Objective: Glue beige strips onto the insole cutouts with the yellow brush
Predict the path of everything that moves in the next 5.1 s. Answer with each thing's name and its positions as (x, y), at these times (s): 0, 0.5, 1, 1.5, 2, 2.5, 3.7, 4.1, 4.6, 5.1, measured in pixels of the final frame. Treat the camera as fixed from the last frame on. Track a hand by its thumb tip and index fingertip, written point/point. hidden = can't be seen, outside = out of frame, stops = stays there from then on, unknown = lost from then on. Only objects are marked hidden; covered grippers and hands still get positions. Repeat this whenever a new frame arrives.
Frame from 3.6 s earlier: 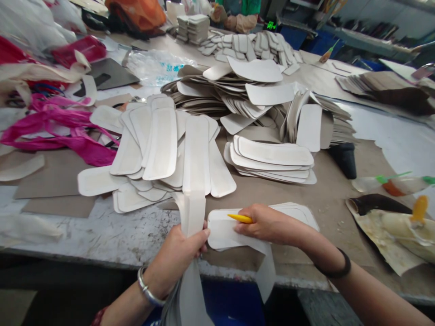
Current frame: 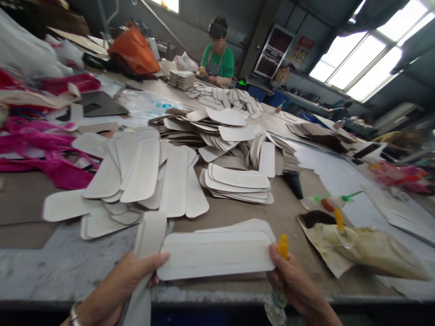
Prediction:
yellow glue brush: (282, 258) (276, 248) (280, 245) (247, 243) (273, 243) (275, 253) (282, 244) (261, 258) (236, 258) (218, 260)
bundle of beige strips: (145, 263) (147, 253) (148, 245) (175, 256) (178, 254) (177, 252) (174, 250) (175, 248) (167, 265) (171, 278)
beige strip: (217, 254) (212, 252) (124, 144) stops
white insole cutout: (217, 254) (213, 252) (124, 145) stops
right hand: (270, 245)/(273, 266) (262, 234)/(264, 250) (297, 224)/(274, 230) (248, 232)/(244, 236) (266, 237)/(266, 240) (270, 249)/(267, 245) (279, 240)/(277, 240) (257, 254)/(253, 251) (225, 248)/(219, 262) (200, 253)/(200, 265)

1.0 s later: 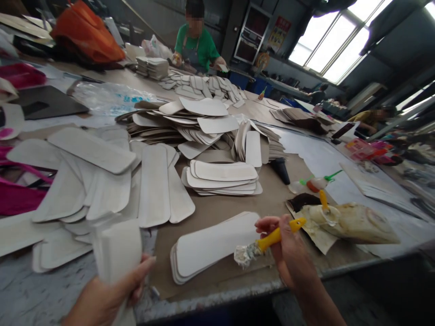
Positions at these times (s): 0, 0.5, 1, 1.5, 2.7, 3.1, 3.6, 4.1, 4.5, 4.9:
yellow glue brush: (269, 240) (236, 243) (263, 237) (266, 248) (272, 237) (251, 256) (222, 268) (202, 272) (204, 269) (228, 267)
bundle of beige strips: (121, 267) (156, 273) (160, 270) (160, 266) (156, 265) (156, 263) (142, 291) (146, 307) (148, 308) (141, 317)
beige strip: hidden hidden hidden hidden hidden hidden hidden (174, 255) (175, 256) (179, 287)
left hand: (152, 251)/(145, 264) (186, 260)/(173, 282) (185, 261)/(171, 288) (182, 264)/(167, 295) (179, 262)/(167, 289) (181, 261)/(167, 289) (172, 281)/(163, 321) (173, 298)/(177, 304) (179, 286)/(180, 278) (175, 291)/(177, 291)
right hand: (285, 216)/(263, 224) (236, 232)/(232, 235) (255, 233)/(257, 235) (261, 244)/(257, 241) (268, 233)/(266, 234) (248, 253)/(243, 250) (207, 260)/(203, 274) (180, 269)/(183, 281) (176, 271)/(182, 277) (203, 253)/(204, 257)

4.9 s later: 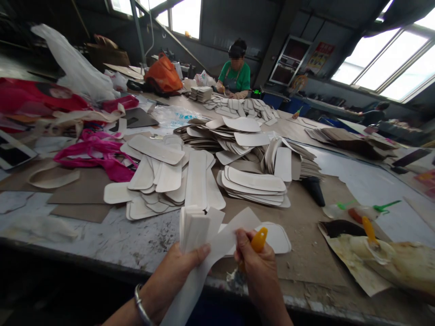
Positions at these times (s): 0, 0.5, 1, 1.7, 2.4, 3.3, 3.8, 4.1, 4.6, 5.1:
yellow glue brush: (254, 247) (260, 242) (227, 230) (257, 241) (274, 241) (302, 252) (298, 256) (294, 258) (297, 263) (292, 262)
bundle of beige strips: (192, 256) (184, 251) (191, 241) (191, 238) (193, 234) (188, 237) (177, 243) (174, 245) (174, 243) (181, 236)
beige strip: (216, 249) (258, 258) (255, 258) (242, 243) (235, 245) (240, 240) (237, 242) (235, 243) (233, 244) (232, 239)
white insole cutout: (250, 239) (250, 239) (250, 239) (250, 239) (250, 239) (241, 238) (236, 240) (234, 241) (233, 241) (234, 236)
left hand: (216, 245)/(213, 253) (206, 237)/(200, 239) (210, 230)/(206, 236) (212, 231)/(203, 241) (209, 232)/(198, 247) (207, 230)/(194, 245) (201, 230)/(192, 238) (198, 232)/(189, 237) (197, 231)/(187, 241) (198, 222)/(192, 237)
right hand: (236, 230)/(233, 237) (242, 240)/(252, 254) (221, 237)/(225, 243) (251, 243)/(253, 249) (270, 242)/(272, 245) (282, 239)/(288, 254) (279, 243)/(287, 262) (278, 245)/(277, 257) (278, 246)/(275, 254) (282, 239)/(282, 261)

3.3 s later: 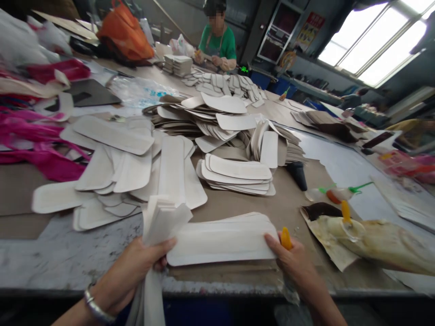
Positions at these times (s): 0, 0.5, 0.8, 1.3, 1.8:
yellow glue brush: (287, 246) (283, 252) (279, 256) (283, 262) (277, 260)
bundle of beige strips: (155, 249) (139, 261) (136, 262) (135, 261) (144, 251)
beige strip: (222, 242) (217, 246) (215, 246) (213, 249) (212, 242)
white insole cutout: (222, 243) (215, 248) (213, 249) (211, 251) (212, 243)
left hand: (180, 237)/(166, 256) (171, 241)/(163, 247) (168, 242)/(159, 245) (166, 242)/(155, 253) (167, 230)/(161, 247)
right hand: (267, 234)/(272, 248) (264, 239)/(272, 257) (262, 244)/(262, 254) (263, 245)/(260, 250) (267, 236)/(267, 258)

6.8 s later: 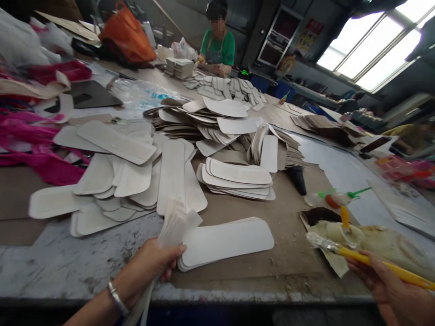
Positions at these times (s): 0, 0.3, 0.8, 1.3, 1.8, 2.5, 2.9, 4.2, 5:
yellow glue brush: (364, 260) (245, 250) (226, 247) (225, 247) (282, 246) (253, 254) (292, 249) (275, 258) (210, 231)
bundle of beige strips: (167, 249) (164, 251) (161, 250) (161, 249) (163, 246) (164, 247) (164, 246) (169, 288) (162, 251)
beige strip: hidden hidden hidden hidden hidden hidden hidden (240, 281) (225, 264)
left hand: (190, 244)/(176, 262) (187, 246)/(174, 261) (183, 246)/(173, 261) (184, 247)/(172, 263) (186, 242)/(173, 267) (185, 244)/(173, 266) (184, 245)/(172, 267) (187, 298)/(184, 309) (186, 247)/(176, 258)
right hand: (364, 252)/(365, 252) (251, 243)/(245, 242) (230, 241)/(226, 241) (230, 241)/(228, 242) (280, 244)/(278, 241) (253, 252)/(248, 247) (291, 248)/(288, 243) (256, 240)/(256, 247) (202, 236)/(206, 244)

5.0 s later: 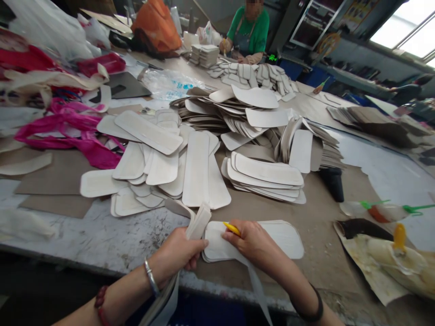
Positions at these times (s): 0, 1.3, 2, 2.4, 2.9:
yellow glue brush: (235, 230) (287, 242) (284, 239) (297, 238) (321, 255)
bundle of beige strips: (188, 242) (188, 237) stops
beige strip: (250, 267) (237, 243) (236, 244) (240, 245) (247, 246)
left hand: (211, 242)/(201, 251) (209, 241)/(194, 257) (213, 241)/(198, 257) (212, 242)/(197, 260) (210, 242)/(197, 251)
right hand: (226, 233)/(230, 242) (282, 238)/(285, 244) (284, 238)/(283, 241) (296, 236)/(295, 240) (308, 244)/(300, 246)

